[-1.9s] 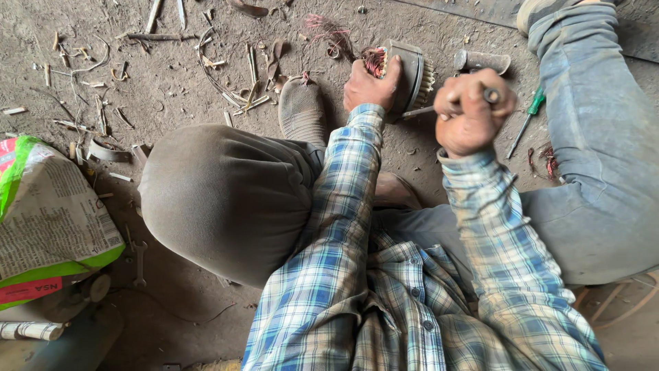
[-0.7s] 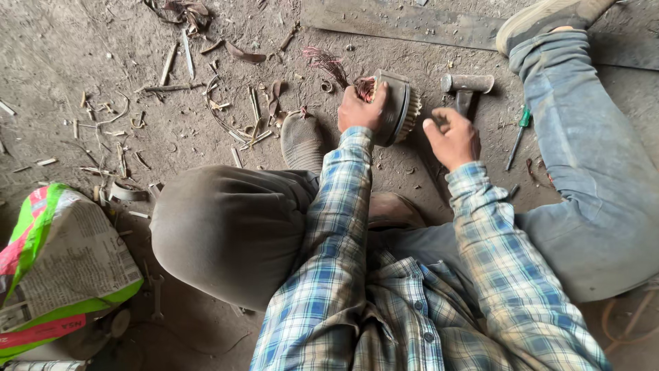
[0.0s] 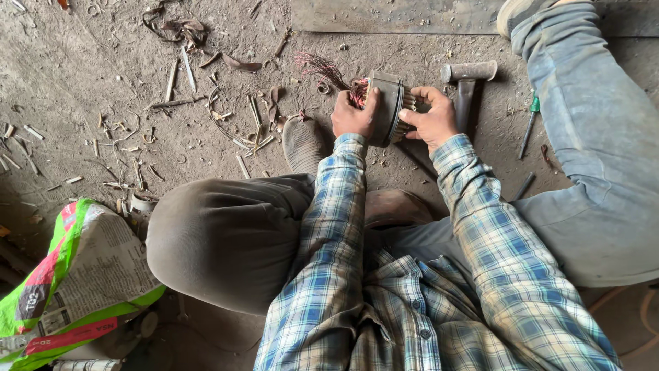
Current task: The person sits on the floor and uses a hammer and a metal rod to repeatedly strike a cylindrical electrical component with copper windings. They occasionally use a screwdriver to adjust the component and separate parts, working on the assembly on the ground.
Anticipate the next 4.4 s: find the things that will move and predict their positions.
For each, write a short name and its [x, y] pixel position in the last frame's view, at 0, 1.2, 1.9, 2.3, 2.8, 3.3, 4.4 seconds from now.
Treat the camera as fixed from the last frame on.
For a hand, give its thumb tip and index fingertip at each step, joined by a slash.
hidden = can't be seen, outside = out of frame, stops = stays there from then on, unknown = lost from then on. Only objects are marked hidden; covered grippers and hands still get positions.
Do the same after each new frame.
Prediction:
cylindrical motor stator with copper windings: [386, 109] [379, 123] [383, 131] [389, 127] [390, 126] [389, 126] [385, 135]
long metal rod with socket end: [419, 165] [419, 165] [459, 120] [482, 93] [471, 104] [468, 101] hidden
left hand: [375, 90]/[356, 95] [368, 119]/[354, 112] [376, 102]/[352, 113] [378, 101]/[354, 111] [380, 100]/[357, 112] [380, 100]/[358, 112] [382, 106]/[364, 107]
right hand: [401, 112]/[409, 92] [405, 112]/[399, 96] [401, 157]/[408, 149] [493, 90]/[495, 79] [509, 86]/[521, 72] [508, 86]/[518, 71] [416, 105]/[418, 94]

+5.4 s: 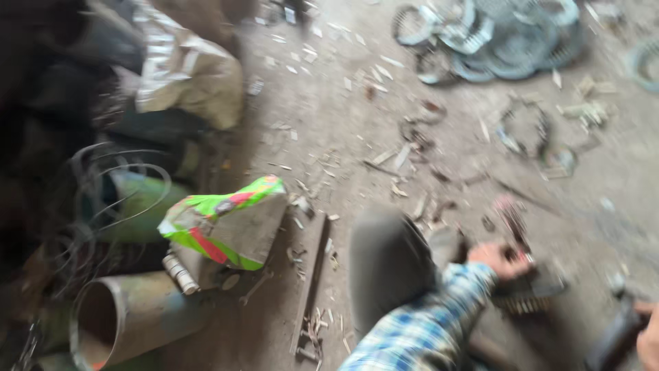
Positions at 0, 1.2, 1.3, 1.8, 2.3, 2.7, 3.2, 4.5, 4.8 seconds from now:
cylindrical motor stator with copper windings: [527, 284] [519, 286] [519, 286] [521, 285] [532, 288] [542, 281] [544, 280] [547, 277] [567, 277]
long metal rod with socket end: hidden [621, 299] [614, 299] [589, 284] [597, 287] outside [658, 325] [613, 328] [613, 329]
left hand: [543, 262]/[522, 249] [514, 271]/[495, 263] [514, 270]/[493, 262] [515, 270]/[496, 264] [539, 264]/[513, 249] [559, 259]/[523, 252] [559, 259]/[524, 256] [546, 271]/[523, 246] [585, 267]/[550, 253]
right hand: [633, 273]/[633, 278] outside/[634, 299] outside/[618, 304] [604, 269]/[596, 283] [606, 260]/[589, 273] outside outside outside/[647, 329] outside/[635, 328]

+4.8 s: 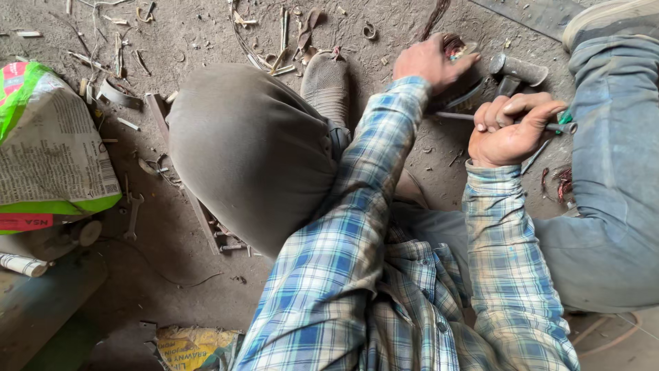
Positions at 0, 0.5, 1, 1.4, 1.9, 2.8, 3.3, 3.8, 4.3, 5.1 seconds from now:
cylindrical motor stator with copper windings: [456, 74] [450, 69] [460, 86] [423, 94] [421, 99] [426, 97] [422, 98] [418, 99] [400, 106] [405, 108]
long metal rod with socket end: [498, 122] [481, 95] [561, 122] [581, 110] [544, 97] [529, 103] [448, 24] [505, 92] [518, 82] [437, 64]
left hand: [475, 57]/[439, 50] [477, 55]/[445, 47] [483, 70]/[462, 55] [420, 84]/[410, 25] [432, 66]/[393, 27] [442, 60]/[409, 40] [426, 56]/[411, 49] [438, 64]/[400, 34] [400, 84]/[367, 49] [405, 87]/[375, 55]
right hand: [566, 110]/[517, 113] [500, 69]/[474, 88] [637, 84]/[590, 105] outside/[593, 103] [606, 76]/[545, 87] [603, 70]/[544, 89] [442, 9]/[425, 43] [583, 33]/[531, 59] [568, 48]/[522, 69] [443, 32]/[435, 67]

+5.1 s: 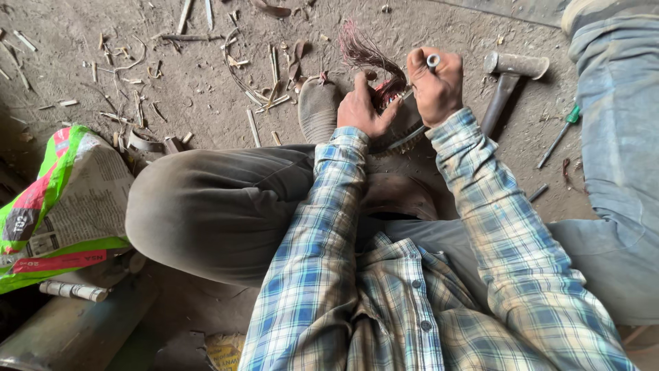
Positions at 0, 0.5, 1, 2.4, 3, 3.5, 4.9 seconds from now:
cylindrical motor stator with copper windings: [399, 121] [405, 115] [414, 115] [414, 116] [421, 115] [426, 112] [422, 119]
long metal rod with socket end: [414, 85] [482, 131] [435, 84] [434, 179] stops
hammer with cylindrical metal head: [508, 85] [508, 85] [508, 85] [509, 87] [535, 86] [557, 60] [490, 131]
left hand: [397, 100]/[363, 73] [411, 89]/[370, 56] [418, 87]/[385, 62] [408, 86]/[392, 90] [411, 77]/[401, 83] [414, 79]/[409, 80] [403, 91]/[392, 81]
right hand: [418, 51]/[417, 84] [531, 86]/[500, 106] [457, 23]/[439, 55] [482, 97]/[516, 84] [544, 108]/[545, 107] [522, 95]/[528, 99] [501, 147]/[493, 120]

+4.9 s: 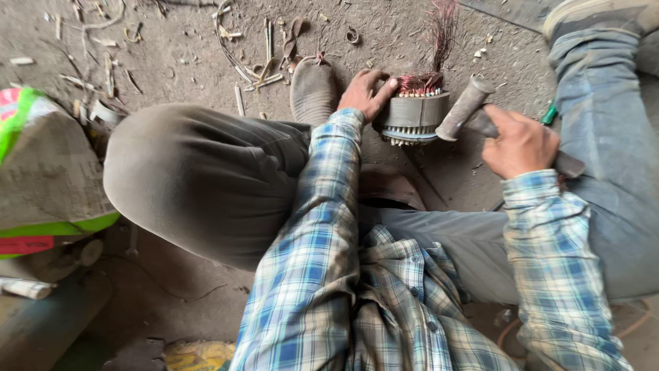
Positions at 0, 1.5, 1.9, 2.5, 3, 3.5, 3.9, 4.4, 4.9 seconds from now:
cylindrical motor stator with copper windings: [415, 109] [413, 104] [416, 101] [422, 100] [425, 102] [426, 106] [418, 101] [411, 86] [411, 82]
long metal rod with socket end: [424, 177] [424, 177] [424, 177] [424, 177] [424, 177] [424, 177] [424, 177] [424, 177] [432, 165]
hammer with cylindrical metal head: [482, 121] [499, 121] [528, 91] [534, 88] [533, 81] [510, 101] [511, 93] [501, 85] [501, 85]
left hand: [399, 79]/[387, 71] [428, 53]/[401, 57] [414, 81]/[398, 70] [428, 78]/[412, 60] [431, 84]/[421, 70] [438, 88]/[424, 75] [425, 73]/[406, 71] [415, 53]/[390, 61] [419, 51]/[402, 50]
right hand: [493, 136]/[486, 109] [496, 140]/[506, 126] [523, 122]/[539, 117] [520, 123]/[532, 112] [519, 115]/[532, 98] [507, 128]/[521, 104] [492, 115]/[512, 91] [414, 151]/[424, 148] [432, 138]/[437, 134]

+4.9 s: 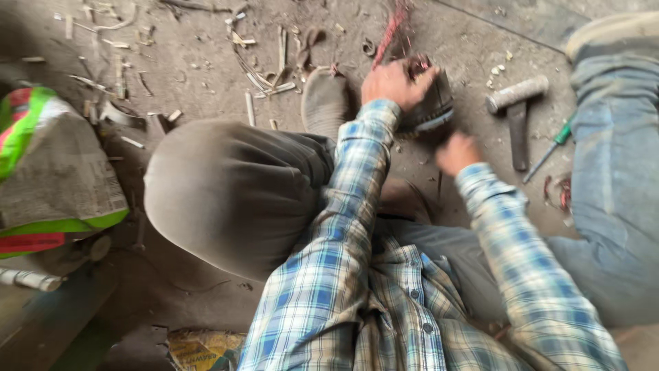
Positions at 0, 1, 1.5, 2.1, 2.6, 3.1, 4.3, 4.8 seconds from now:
cylindrical motor stator with copper windings: [425, 99] [427, 98] [426, 100] [430, 96] [451, 96] [449, 94] [457, 97] [437, 106]
long metal rod with socket end: [441, 179] [543, 125] [541, 86] [534, 131] [535, 128] [519, 116] [576, 116] outside
left hand: [437, 70]/[418, 65] [439, 67]/[409, 72] [438, 73]/[417, 68] [444, 66]/[411, 68] [478, 64]/[458, 56] [458, 82]/[433, 66] [474, 72]/[442, 61] [449, 92]/[436, 84]
right hand: [442, 150]/[447, 146] [583, 120]/[603, 108] [572, 69]/[590, 46] [571, 111]/[594, 97] [547, 122]/[570, 112] [531, 111]/[541, 100] [645, 106]/[598, 91] [456, 5]/[452, 24]

